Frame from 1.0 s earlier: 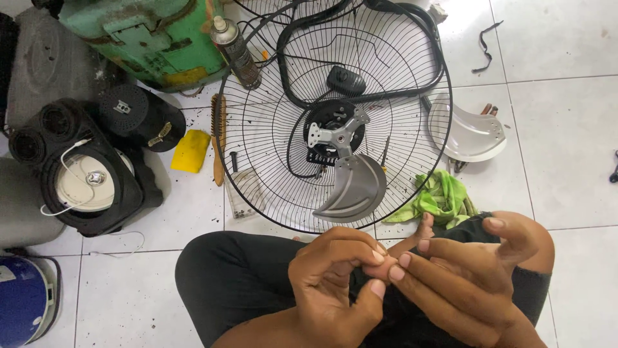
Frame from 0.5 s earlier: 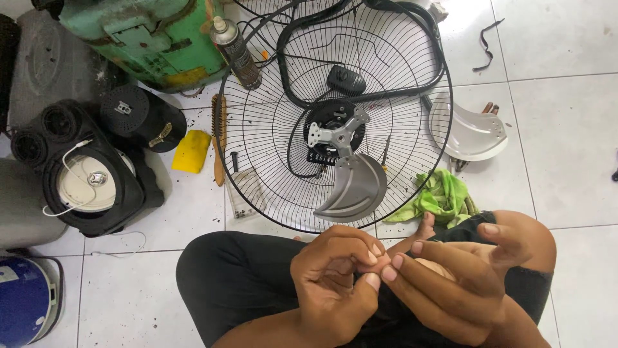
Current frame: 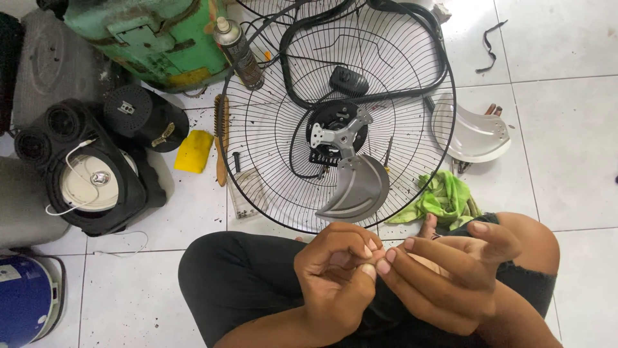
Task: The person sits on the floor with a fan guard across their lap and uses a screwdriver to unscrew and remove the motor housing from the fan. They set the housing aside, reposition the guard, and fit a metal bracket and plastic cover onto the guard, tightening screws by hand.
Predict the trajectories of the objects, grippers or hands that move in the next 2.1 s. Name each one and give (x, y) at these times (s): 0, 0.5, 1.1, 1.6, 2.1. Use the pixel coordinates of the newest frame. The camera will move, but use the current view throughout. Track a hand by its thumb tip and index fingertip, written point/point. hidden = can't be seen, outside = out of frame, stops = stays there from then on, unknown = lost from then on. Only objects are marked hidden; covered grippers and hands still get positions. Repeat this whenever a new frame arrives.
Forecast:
left hand: (369, 263)/(366, 253) (347, 252)/(363, 244) (345, 228)/(360, 224) (349, 223)/(355, 215) (375, 251)/(370, 235)
right hand: (386, 247)/(380, 273) (399, 243)/(381, 261) (378, 239)/(391, 247) (382, 235)/(400, 238) (382, 251)/(394, 255)

